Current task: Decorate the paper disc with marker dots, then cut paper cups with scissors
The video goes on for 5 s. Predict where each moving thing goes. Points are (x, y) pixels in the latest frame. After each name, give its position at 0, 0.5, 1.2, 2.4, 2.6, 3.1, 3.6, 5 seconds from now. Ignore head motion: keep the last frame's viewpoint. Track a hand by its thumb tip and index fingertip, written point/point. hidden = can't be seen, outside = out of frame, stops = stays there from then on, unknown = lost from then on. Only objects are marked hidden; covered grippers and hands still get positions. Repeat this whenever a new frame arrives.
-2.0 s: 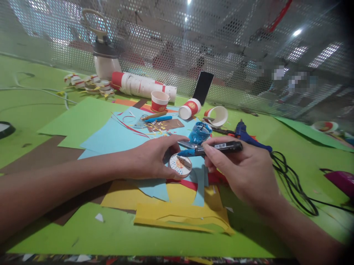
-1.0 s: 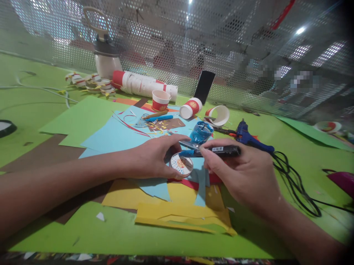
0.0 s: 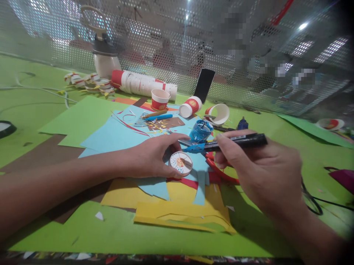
black marker with blue tip: (224, 144) (215, 146) (211, 148) (208, 147) (207, 147) (219, 142) (213, 146) (217, 144)
right hand: (219, 139)/(219, 154) (210, 143)/(209, 146) (205, 145)/(205, 149) (204, 142)/(208, 155) (204, 141)/(208, 154) (213, 137)/(212, 147) (208, 141)/(211, 150) (210, 140)/(213, 147)

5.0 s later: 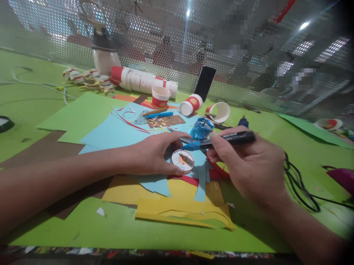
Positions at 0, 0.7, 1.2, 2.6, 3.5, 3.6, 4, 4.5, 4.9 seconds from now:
black marker with blue tip: (218, 141) (214, 143) (213, 145) (220, 142) (214, 145) (214, 145) (213, 145) stops
right hand: (211, 137)/(214, 145) (208, 139)/(211, 146) (207, 141)/(210, 147) (215, 135)/(218, 151) (207, 140)/(207, 146) (208, 140)/(208, 145) (206, 140)/(207, 149) (202, 146)/(202, 148) (200, 144)/(204, 152)

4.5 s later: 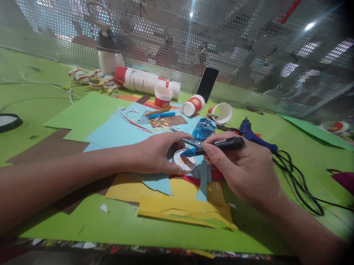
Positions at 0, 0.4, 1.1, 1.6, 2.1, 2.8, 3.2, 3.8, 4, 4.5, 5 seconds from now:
black marker with blue tip: (213, 147) (213, 146) (221, 143) (215, 144) (214, 145) (213, 146) (235, 135) (238, 136) (238, 139) (227, 134) (223, 132)
right hand: (205, 145)/(204, 148) (202, 144)/(206, 151) (214, 135)/(214, 145) (209, 138)/(211, 148) (207, 140)/(209, 148) (202, 143)/(208, 153) (238, 120)/(235, 139) (241, 115)/(235, 131) (242, 111)/(235, 130) (234, 118)/(225, 129) (228, 125)/(225, 128)

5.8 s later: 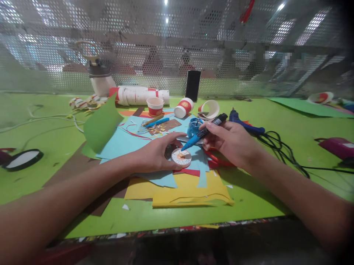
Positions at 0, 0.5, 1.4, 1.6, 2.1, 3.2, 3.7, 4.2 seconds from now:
black marker with blue tip: (204, 132) (202, 135) (202, 135) (204, 134) (203, 136) (198, 141) stops
right hand: (205, 124)/(202, 129) (202, 131)/(199, 133) (201, 131)/(199, 133) (202, 132)/(201, 133) (199, 134)/(197, 135) (193, 142)/(194, 142) (194, 145)/(194, 143) (193, 144)/(196, 146)

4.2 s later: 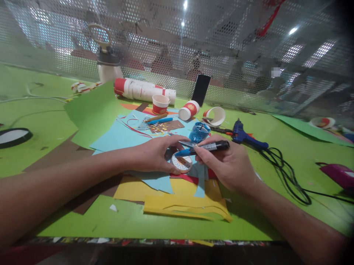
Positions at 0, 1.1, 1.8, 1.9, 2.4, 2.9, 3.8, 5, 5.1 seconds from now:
black marker with blue tip: (202, 149) (204, 147) (203, 149) (204, 149) (211, 145) (206, 147) stops
right hand: (196, 149)/(199, 151) (197, 145)/(200, 148) (196, 145)/(203, 155) (196, 146)/(203, 155) (204, 140)/(209, 150) (200, 143)/(205, 150) (197, 140)/(207, 155) stops

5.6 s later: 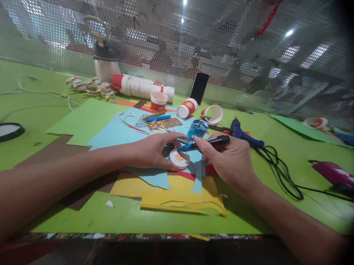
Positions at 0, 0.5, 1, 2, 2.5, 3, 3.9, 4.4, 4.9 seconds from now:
black marker with blue tip: (204, 144) (203, 144) (219, 139) (248, 94) (213, 114) (218, 115) (207, 128) (210, 132) (203, 135)
right hand: (196, 139)/(207, 157) (197, 138)/(209, 160) (212, 128)/(218, 154) (253, 88)/(245, 92) (208, 109)/(208, 112) (214, 107)/(216, 118) (211, 109)/(209, 124) (209, 120)/(209, 133) (200, 127)/(202, 134)

